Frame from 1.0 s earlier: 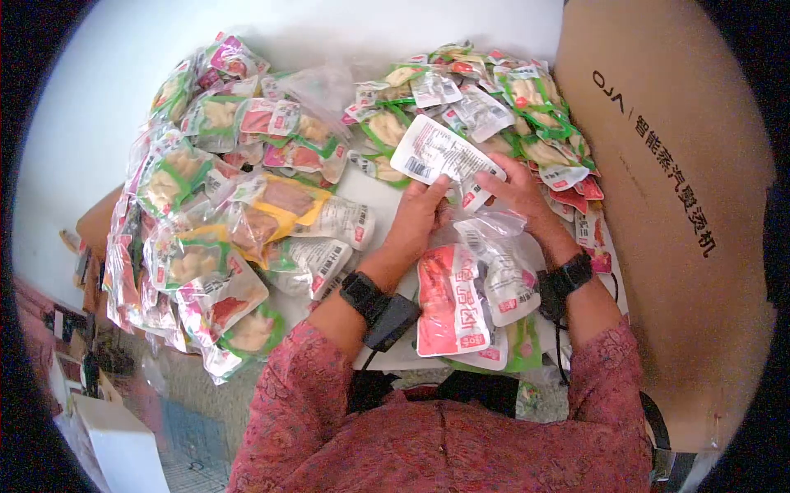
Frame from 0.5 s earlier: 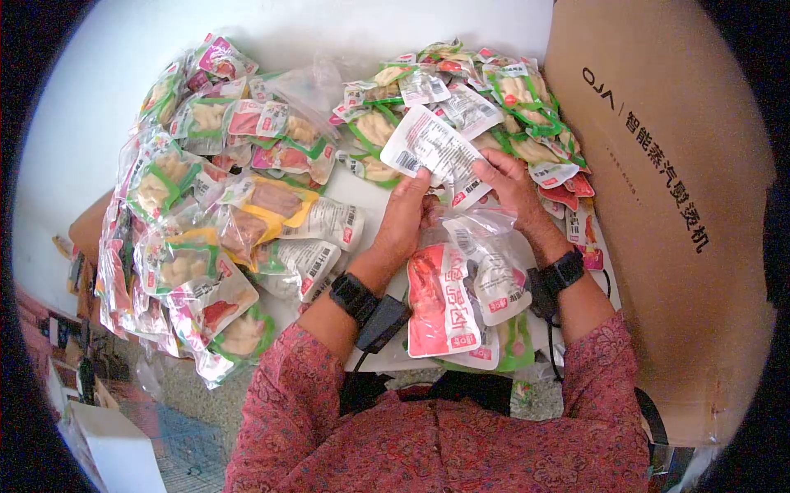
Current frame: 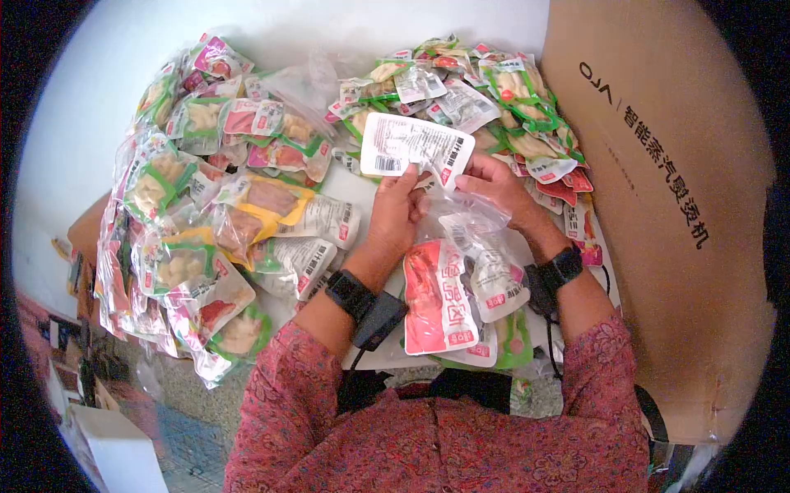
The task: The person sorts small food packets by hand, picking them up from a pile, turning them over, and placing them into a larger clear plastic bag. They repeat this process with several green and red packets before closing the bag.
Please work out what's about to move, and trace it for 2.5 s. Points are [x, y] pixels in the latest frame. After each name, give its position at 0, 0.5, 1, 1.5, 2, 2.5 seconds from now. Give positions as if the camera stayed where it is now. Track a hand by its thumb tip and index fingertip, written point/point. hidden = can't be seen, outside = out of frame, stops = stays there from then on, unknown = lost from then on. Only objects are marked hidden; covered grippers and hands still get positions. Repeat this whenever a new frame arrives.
white and pink snack packet: [417, 148] [454, 151] [454, 148] [448, 154] [493, 154] [483, 162]
left hand: [411, 164]/[419, 167] [441, 181]/[448, 176] [445, 183]/[450, 172] [444, 186]/[447, 167] [452, 198]/[452, 156] [452, 179]/[454, 168]
right hand: [462, 174]/[451, 161] [509, 135]/[499, 137] [506, 139]/[495, 135] [504, 136]/[483, 132] [523, 129]/[510, 119] [503, 142]/[507, 111]

